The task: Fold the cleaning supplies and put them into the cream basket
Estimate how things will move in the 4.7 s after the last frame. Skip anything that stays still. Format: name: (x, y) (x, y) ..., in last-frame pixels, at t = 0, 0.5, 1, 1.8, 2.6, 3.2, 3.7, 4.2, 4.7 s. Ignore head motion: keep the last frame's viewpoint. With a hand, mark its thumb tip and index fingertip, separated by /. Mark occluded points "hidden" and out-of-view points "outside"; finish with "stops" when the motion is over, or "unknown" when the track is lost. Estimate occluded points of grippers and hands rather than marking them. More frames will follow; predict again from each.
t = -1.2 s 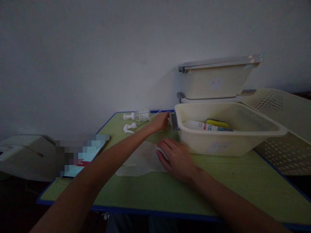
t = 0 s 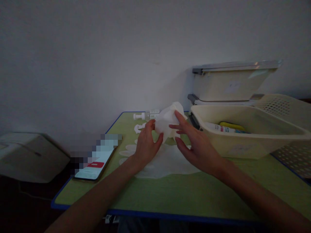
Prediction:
white disposable glove: (169, 120) (172, 131) (178, 135) (173, 131) (175, 130) (173, 128) (170, 130) (151, 145) (160, 156)
left hand: (161, 132)/(155, 120) (153, 123)/(146, 123) (151, 125)/(146, 115) (142, 119)/(143, 120) (138, 116)/(138, 117) (136, 114)/(133, 118) (134, 114)/(133, 113) (118, 145)/(116, 147) (156, 147)/(156, 149)
right hand: (178, 137)/(173, 111) (198, 125)/(203, 130) (201, 124)/(211, 120) (200, 124)/(204, 126) (204, 122)/(209, 119) (202, 122)/(208, 119) (200, 125)/(208, 121) (188, 148)/(182, 154) (191, 158)/(184, 164)

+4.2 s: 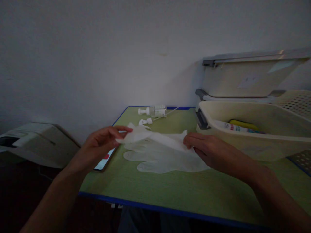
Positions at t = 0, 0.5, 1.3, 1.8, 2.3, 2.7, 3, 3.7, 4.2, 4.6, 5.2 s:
white disposable glove: (155, 141) (164, 152) (162, 151) (163, 151) (166, 156) (168, 156) stops
left hand: (122, 139)/(120, 141) (160, 143)/(160, 144) (184, 166)/(184, 146) (181, 164)/(182, 145) (197, 151)/(200, 143) (197, 153)/(194, 143) (196, 152)/(195, 145) (197, 152)/(194, 145) (198, 153)/(200, 145) (202, 151)/(203, 146) (203, 151)/(201, 145)
right hand: (194, 146)/(187, 151) (197, 156)/(189, 161) (207, 157)/(187, 156) (212, 159)/(192, 162) (224, 168)/(205, 164) (223, 169)/(208, 171) (220, 172)/(208, 174) (219, 172)/(209, 177) (222, 178)/(210, 184) (222, 178)/(210, 182) (203, 166)/(201, 167)

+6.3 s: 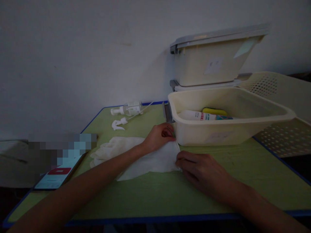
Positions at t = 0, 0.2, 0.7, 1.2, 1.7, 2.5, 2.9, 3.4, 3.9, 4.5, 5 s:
white disposable glove: (142, 157) (142, 156) (139, 155) (135, 155) (134, 155) (137, 156) (136, 157) (137, 157) stops
left hand: (175, 140)/(173, 133) (175, 139)/(173, 135) (175, 140)/(174, 143) (173, 143)/(173, 144) (148, 168)/(158, 146) (114, 140)/(119, 138) (115, 140)/(114, 140) (118, 136)/(118, 136) (115, 135)/(114, 137) (116, 134)/(116, 134) (112, 143)/(108, 144)
right hand: (184, 165)/(179, 171) (184, 169)/(176, 172) (177, 156)/(177, 162) (169, 160)/(166, 161) (170, 159)/(158, 148) (172, 164)/(157, 149) (172, 165)/(158, 149) (170, 166)/(157, 149) (170, 164)/(158, 146) stops

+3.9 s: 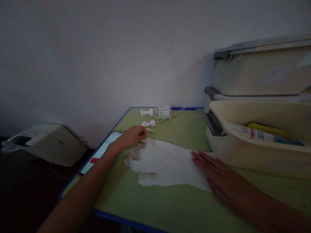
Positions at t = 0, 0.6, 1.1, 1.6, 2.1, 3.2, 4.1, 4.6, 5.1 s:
left hand: (144, 137)/(143, 138) (145, 136)/(144, 136) (142, 144)/(138, 144) (140, 142)/(138, 141) (140, 141)/(138, 142) (132, 140)/(132, 141) (132, 141)/(132, 139) (142, 134)/(137, 139) (141, 137)/(140, 139)

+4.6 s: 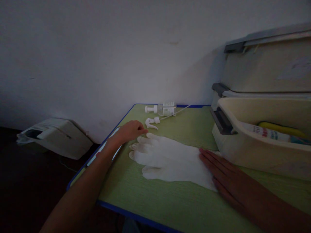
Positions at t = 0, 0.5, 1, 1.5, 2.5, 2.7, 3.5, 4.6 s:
left hand: (146, 131)/(141, 135) (145, 134)/(144, 135) (145, 133)/(142, 134) (135, 144)/(133, 144) (132, 143)/(131, 144) (132, 142)/(131, 142) (135, 153)/(139, 151) (130, 152)/(132, 154)

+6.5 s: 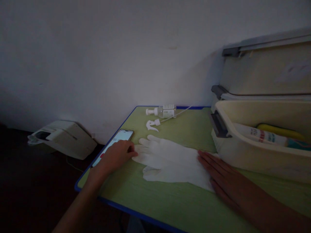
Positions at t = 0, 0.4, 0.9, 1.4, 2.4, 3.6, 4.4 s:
left hand: (135, 153)/(132, 155) (134, 153)/(131, 156) (132, 151)/(131, 153) (134, 144)/(133, 146) (136, 142)/(137, 145) (138, 136)/(139, 139) (139, 137)/(140, 142)

